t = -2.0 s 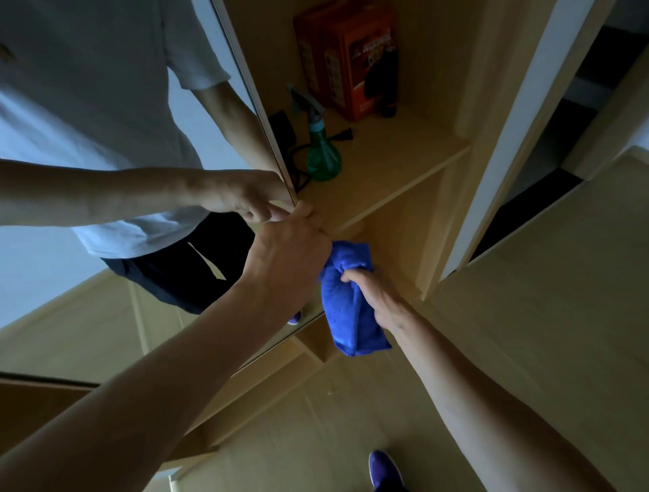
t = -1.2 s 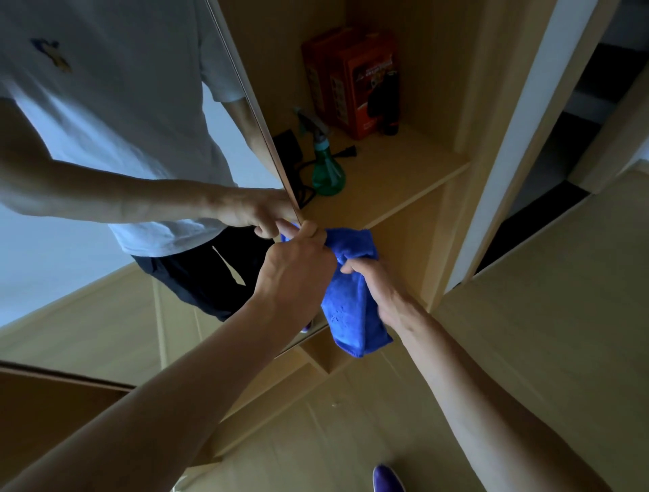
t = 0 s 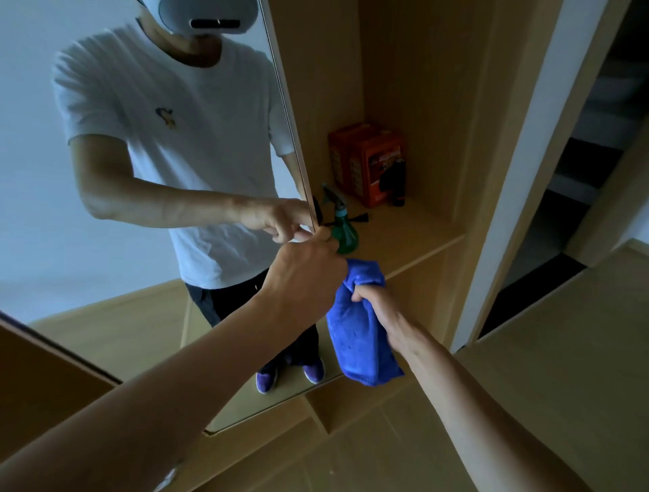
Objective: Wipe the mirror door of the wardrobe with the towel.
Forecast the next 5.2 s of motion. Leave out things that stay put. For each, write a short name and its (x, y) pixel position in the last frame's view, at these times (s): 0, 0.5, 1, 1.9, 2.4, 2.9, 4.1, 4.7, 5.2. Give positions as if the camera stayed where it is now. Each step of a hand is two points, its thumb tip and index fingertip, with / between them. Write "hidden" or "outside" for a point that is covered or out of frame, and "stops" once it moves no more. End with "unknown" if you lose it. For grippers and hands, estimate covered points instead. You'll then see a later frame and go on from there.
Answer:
blue towel: (360, 324) (364, 327) (353, 287) (344, 236) (355, 268) (341, 187) (327, 134) (334, 178) (322, 90)
framed mirror door: (182, 208) (164, 202) (148, 196) (128, 190) (117, 193) (82, 181) (25, 154) (11, 147) (12, 129)
left hand: (324, 266)/(327, 266) (330, 220)/(324, 219) (322, 207)/(320, 199) (306, 173)/(313, 139) (312, 168)/(312, 161) (284, 54)/(283, 57) outside outside outside
right hand: (350, 299)/(347, 303) (350, 300)/(356, 304) (343, 258)/(345, 263) (331, 202)/(330, 203) (334, 235)/(356, 239) (324, 149)/(329, 154) (310, 82)/(316, 93) (315, 133)/(321, 138) (300, 30)/(318, 42)

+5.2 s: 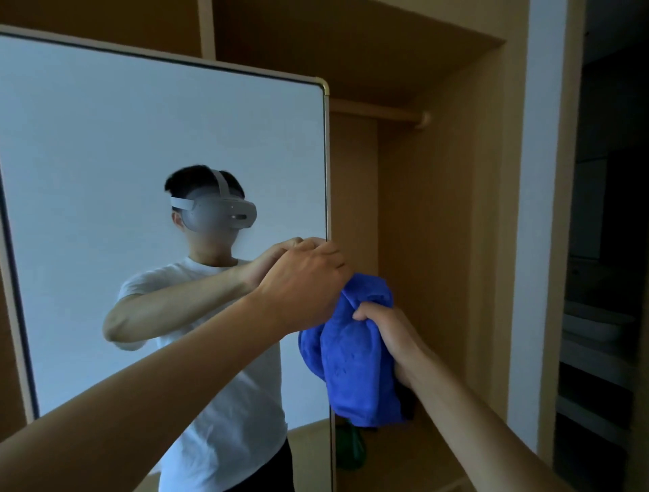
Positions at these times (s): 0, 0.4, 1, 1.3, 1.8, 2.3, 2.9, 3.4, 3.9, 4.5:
blue towel: (358, 352) (364, 381) (355, 305) (364, 358) (357, 272) (360, 311) (353, 213) (360, 241) (354, 159) (372, 197)
framed mirror door: (182, 355) (191, 356) (198, 343) (196, 344) (198, 337) (194, 335) (191, 316) (190, 303) (185, 287) (188, 287)
left hand: (334, 285)/(347, 281) (331, 239)/(326, 245) (326, 231)/(352, 216) (324, 208)/(335, 209) (322, 204)/(351, 187) (324, 189)/(341, 175) (316, 144)/(338, 110) (303, 105)/(301, 66) (299, 100)/(303, 65) (297, 97)/(303, 62)
right hand: (350, 320)/(358, 324) (352, 345)/(345, 349) (348, 274)/(357, 277) (351, 328)/(354, 335) (347, 239)/(352, 243) (350, 280)/(349, 279) (346, 180)/(354, 180) (347, 210)/(356, 213) (346, 127)/(356, 127) (354, 169)/(362, 167)

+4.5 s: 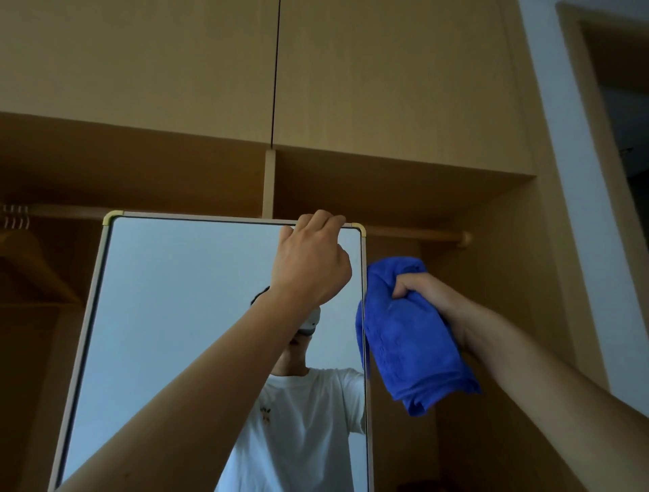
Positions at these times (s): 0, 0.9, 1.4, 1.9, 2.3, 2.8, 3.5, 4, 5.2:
blue towel: (411, 335) (402, 245) (366, 230) (321, 227) (351, 230) (305, 224) (333, 227) (312, 228) (316, 229)
framed mirror door: (216, 431) (216, 412) (216, 399) (214, 412) (217, 417) (220, 412) (219, 412) (219, 410) (220, 403)
left hand: (336, 242)/(342, 214) (330, 240)/(342, 211) (251, 213)/(262, 217) (241, 220)/(259, 215) (190, 217)/(209, 208) (193, 219)/(209, 210) (194, 222)/(213, 211) (194, 224)/(211, 212) (175, 226)/(192, 207)
right hand: (391, 304)/(398, 303) (368, 217)/(370, 221) (328, 212)/(343, 216) (283, 205)/(296, 211) (319, 209)/(339, 211) (270, 204)/(287, 208) (305, 211)/(319, 214) (283, 208)/(295, 211) (288, 210)/(300, 212)

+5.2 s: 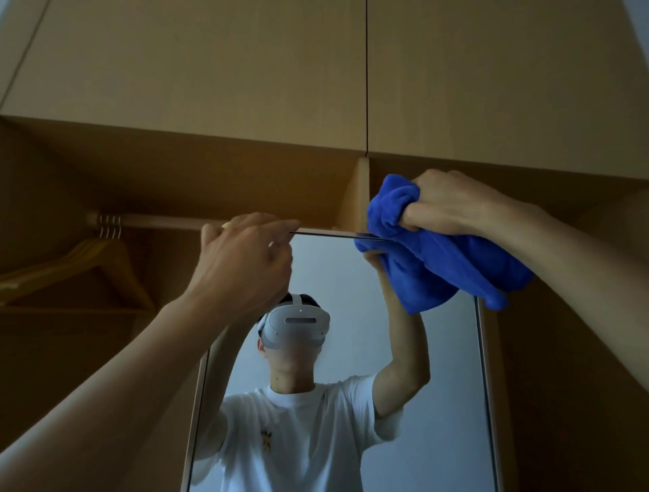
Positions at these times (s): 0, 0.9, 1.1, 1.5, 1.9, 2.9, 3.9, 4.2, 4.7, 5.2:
blue towel: (436, 241) (288, 228) (265, 230) (256, 220) (243, 269) (221, 490) outside outside outside outside
framed mirror door: (341, 434) (361, 437) (366, 442) (368, 467) (367, 480) (354, 485) outside outside outside outside
left hand: (285, 237)/(298, 217) (246, 266)/(230, 213) (237, 279)/(232, 241) (215, 357)/(228, 326) (174, 406)/(213, 397) (128, 451)/outside outside outside outside outside
right hand: (403, 220)/(416, 223) (254, 208)/(266, 208) (231, 207)/(244, 207) (209, 241)/(202, 231) (188, 291)/(187, 287) outside outside outside outside outside

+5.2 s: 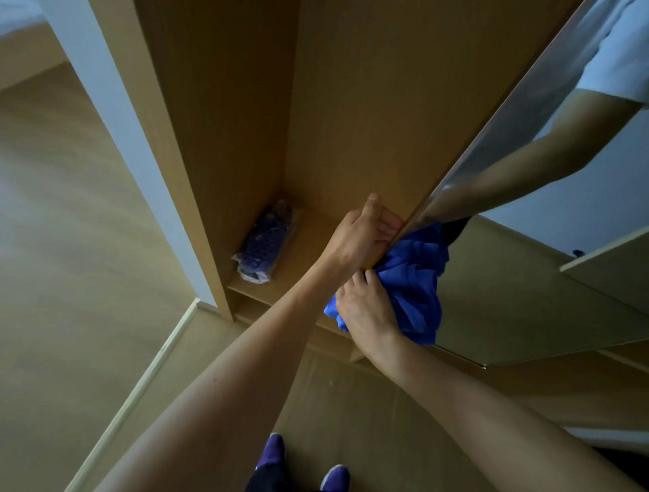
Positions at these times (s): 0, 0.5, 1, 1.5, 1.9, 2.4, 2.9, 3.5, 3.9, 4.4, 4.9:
blue towel: (393, 299) (370, 324) (419, 362) (565, 372) outside hidden hidden hidden hidden hidden hidden
framed mirror door: (553, 178) (521, 193) outside outside outside outside outside outside outside outside outside
left hand: (372, 194)/(402, 230) (372, 207)/(399, 240) (388, 261)/(385, 259) (586, 293)/(582, 303) outside unknown
right hand: (349, 307)/(355, 292) (337, 327)/(337, 311) (398, 353)/(392, 339) (542, 352)/(548, 336) outside unknown

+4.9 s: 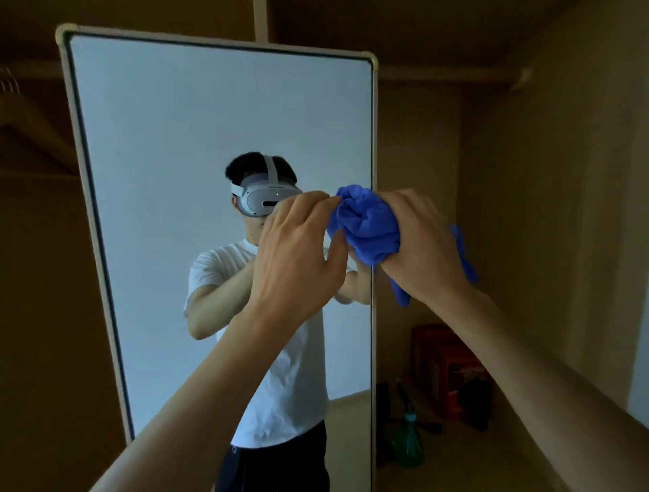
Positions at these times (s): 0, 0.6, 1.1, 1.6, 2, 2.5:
blue towel: (383, 231) (381, 288) (379, 334) (379, 409) (380, 482) outside
framed mirror door: (241, 304) (235, 300) (236, 302) (242, 316) (238, 331) (244, 358)
left hand: (340, 224)/(336, 202) (346, 295)/(343, 265) (349, 341)/(346, 312) (348, 422)/(347, 390) outside/(348, 467) outside
right hand: (376, 246)/(374, 201) (372, 302)/(372, 259) (371, 350)/(373, 308) (364, 413)/(370, 386) (367, 489)/(371, 454) outside

